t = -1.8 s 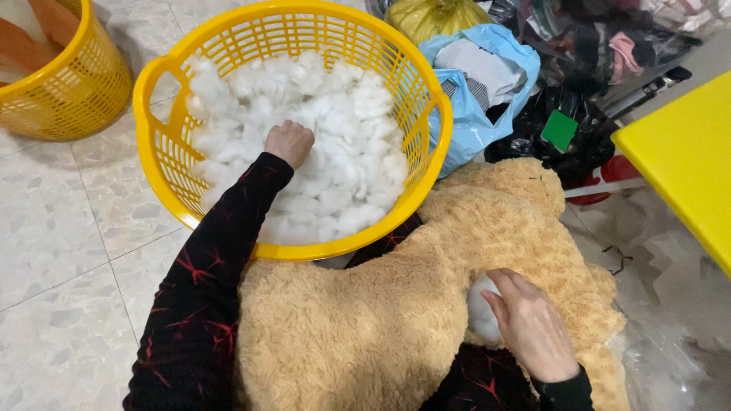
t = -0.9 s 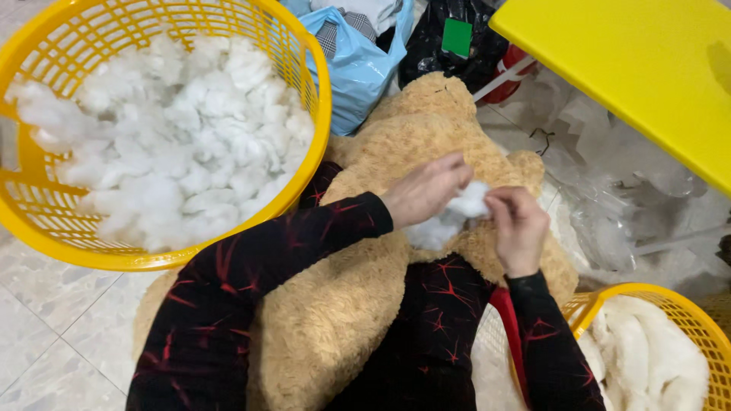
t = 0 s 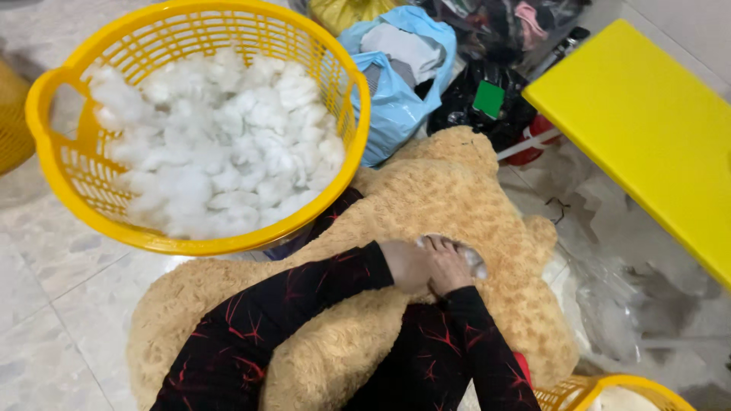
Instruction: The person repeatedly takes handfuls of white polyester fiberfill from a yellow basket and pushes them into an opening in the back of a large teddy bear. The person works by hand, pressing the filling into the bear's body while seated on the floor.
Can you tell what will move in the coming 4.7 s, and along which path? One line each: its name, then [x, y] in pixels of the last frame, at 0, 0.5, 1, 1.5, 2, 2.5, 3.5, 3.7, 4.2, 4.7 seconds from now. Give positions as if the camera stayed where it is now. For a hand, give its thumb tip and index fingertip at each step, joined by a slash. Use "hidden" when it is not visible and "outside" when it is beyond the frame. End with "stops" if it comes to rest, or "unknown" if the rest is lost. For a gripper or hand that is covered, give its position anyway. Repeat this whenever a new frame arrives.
yellow plastic basket of fiberfill: [200, 126] [200, 126] [200, 126] [200, 126] [200, 126] [200, 126] [217, 132] [212, 134] [216, 129] [216, 129]
tuft of white fiberfill: hidden hidden hidden [351, 115] [507, 248] [431, 254] hidden hidden hidden hidden
tuft of white fiberfill: hidden hidden hidden hidden hidden hidden hidden hidden [289, 105] [452, 164]
left hand: [424, 287]/[418, 281] [270, 118]/[270, 121] [266, 107]/[273, 102] [336, 102]/[339, 100] [487, 238]/[489, 233] [418, 270]/[417, 257] [292, 112]/[303, 96] [296, 115]/[307, 98] [283, 102]/[294, 102] [444, 193]/[445, 161]
right hand: [437, 274]/[427, 240] [370, 214]/[369, 199] [326, 183]/[331, 146] [401, 177]/[427, 130] [535, 251]/[535, 243] [445, 277]/[450, 252] [291, 206]/[297, 199] [294, 204]/[299, 201] [330, 179]/[335, 156] [441, 182]/[453, 157]

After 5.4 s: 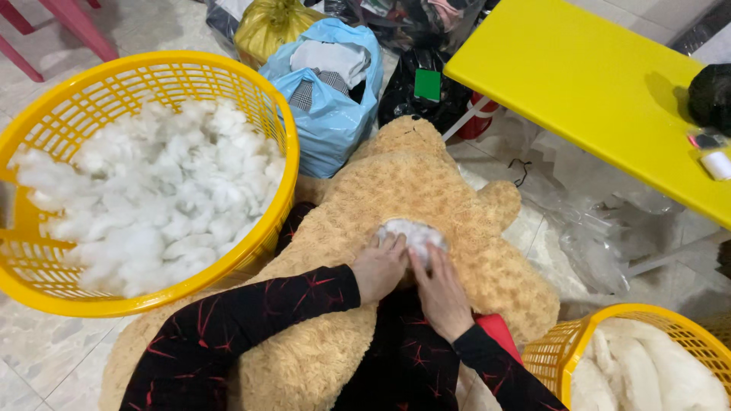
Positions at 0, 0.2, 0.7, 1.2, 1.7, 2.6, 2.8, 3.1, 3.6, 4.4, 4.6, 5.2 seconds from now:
tuft of white fiberfill: hidden hidden hidden hidden hidden hidden [241, 149] [287, 159] [440, 205] hidden hidden hidden
left hand: [397, 269]/[401, 248] [400, 267]/[398, 246] [406, 257]/[398, 242] [405, 271]/[397, 242] [391, 275]/[396, 243] [247, 177]/[248, 180] [237, 157]/[235, 156] [276, 145]/[281, 135] [403, 184]/[416, 174] [386, 294]/[390, 292] [403, 289]/[399, 289] [402, 279]/[395, 268]
right hand: [424, 284]/[419, 253] [405, 265]/[403, 239] [427, 264]/[417, 241] [403, 246]/[401, 232] [412, 264]/[406, 238] [298, 238]/[291, 216] [309, 220]/[301, 203] [301, 183]/[311, 132] [469, 218]/[472, 217] [422, 292]/[411, 284] [421, 278]/[413, 260] [426, 267]/[409, 243]

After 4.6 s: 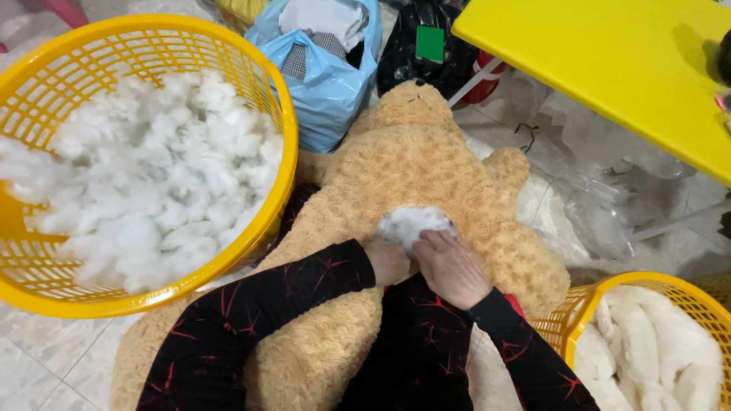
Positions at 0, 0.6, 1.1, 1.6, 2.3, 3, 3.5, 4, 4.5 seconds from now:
tuft of white fiberfill: hidden hidden hidden hidden [207, 83] [441, 219] hidden hidden hidden
left hand: [405, 271]/[400, 271] [404, 261]/[396, 250] [399, 242]/[394, 241] [229, 129]/[238, 122] [201, 96]/[209, 85] [423, 221]/[432, 213] [404, 254]/[398, 249] [401, 233]/[410, 205] [315, 133]/[319, 117]
right hand: [424, 261]/[416, 243] [429, 249]/[411, 225] [422, 229]/[417, 217] [408, 237]/[404, 200] [383, 226]/[383, 203] [458, 236]/[451, 223] [432, 242]/[438, 226] [422, 223]/[427, 227] [412, 239]/[417, 213]

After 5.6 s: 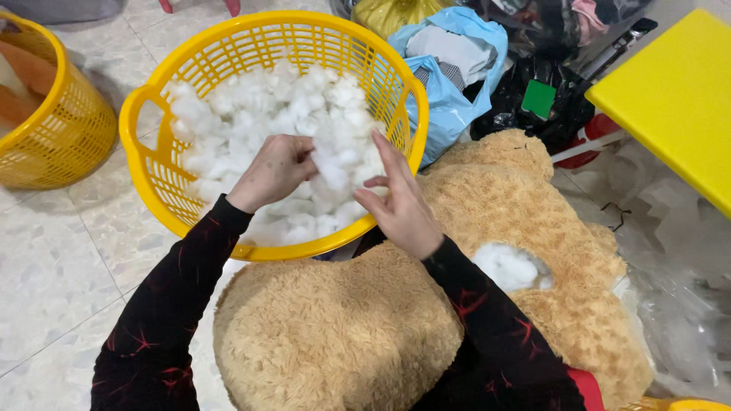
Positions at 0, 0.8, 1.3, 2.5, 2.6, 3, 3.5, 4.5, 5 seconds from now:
tuft of white fiberfill: [331, 162] [379, 172] [537, 270] hidden hidden hidden hidden hidden hidden
tuft of white fiberfill: hidden hidden hidden hidden hidden hidden hidden [341, 141] [292, 129]
left hand: [315, 165]/[321, 160] [377, 179]/[375, 159] [509, 297]/[525, 288] [521, 278]/[519, 266] [519, 279]/[520, 266] [492, 291]/[494, 282] [361, 121]/[371, 113] [330, 149]/[333, 137] [282, 119]/[292, 113]
right hand: [362, 196]/[377, 143] [374, 187]/[376, 155] [549, 293]/[546, 279] [535, 335]/[537, 306] [537, 332]/[538, 307] [513, 280]/[512, 259] [531, 286]/[530, 276] [463, 233]/[464, 218] [344, 168]/[340, 158]

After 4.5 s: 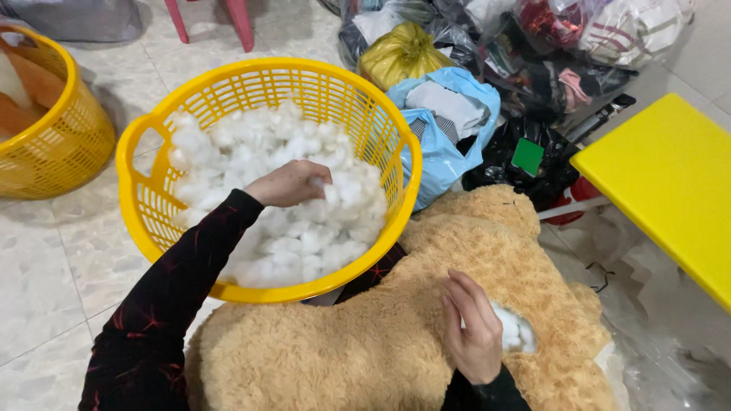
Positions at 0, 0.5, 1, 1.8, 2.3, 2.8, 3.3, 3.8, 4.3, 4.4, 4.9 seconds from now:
tuft of white fiberfill: [333, 190] [284, 180] [366, 207] [530, 362] hidden hidden hidden hidden hidden hidden hidden
tuft of white fiberfill: hidden hidden hidden hidden hidden hidden hidden [367, 204] [568, 279] [588, 318] [501, 322]
left hand: [322, 197]/[326, 185] [274, 170]/[285, 164] [348, 201]/[355, 186] [486, 363]/[489, 350] [472, 322]/[475, 308] [455, 262]/[473, 245] [334, 218]/[347, 196] [362, 218]/[365, 206] [554, 308]/[569, 264] [576, 324]/[595, 292] [467, 356]/[476, 318]
right hand: [447, 300]/[449, 284] [334, 218]/[330, 207] [369, 266]/[392, 175] [507, 395]/[507, 365] [487, 322]/[486, 320] [515, 367]/[523, 336] [480, 348]/[493, 315] [442, 307]/[460, 271] [575, 310]/[586, 271] [586, 323]/[591, 307] [486, 351]/[493, 337]

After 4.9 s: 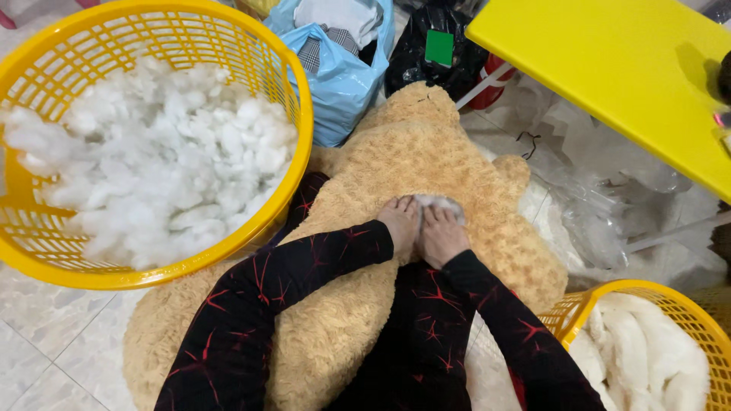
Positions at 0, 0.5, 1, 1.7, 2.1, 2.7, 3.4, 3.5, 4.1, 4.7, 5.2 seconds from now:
tuft of white fiberfill: hidden hidden hidden hidden [262, 110] [405, 158] [428, 208] hidden hidden hidden hidden
left hand: [410, 246]/[411, 211] [313, 103]/[319, 98] [253, 134]/[258, 123] [279, 142]/[278, 113] [257, 129]/[258, 113] [406, 170]/[408, 139] [408, 235]/[420, 202] [415, 229]/[423, 198] [405, 233]/[402, 231] [237, 137]/[236, 134] [199, 100]/[201, 99]
right hand: [426, 236]/[430, 222] [440, 233]/[444, 212] [397, 208]/[400, 184] [389, 216]/[390, 192] [384, 218]/[383, 197] [413, 184]/[428, 152] [428, 231]/[425, 212] [426, 221]/[426, 205] [426, 231]/[416, 210] [403, 211]/[410, 193] [379, 205]/[381, 185]

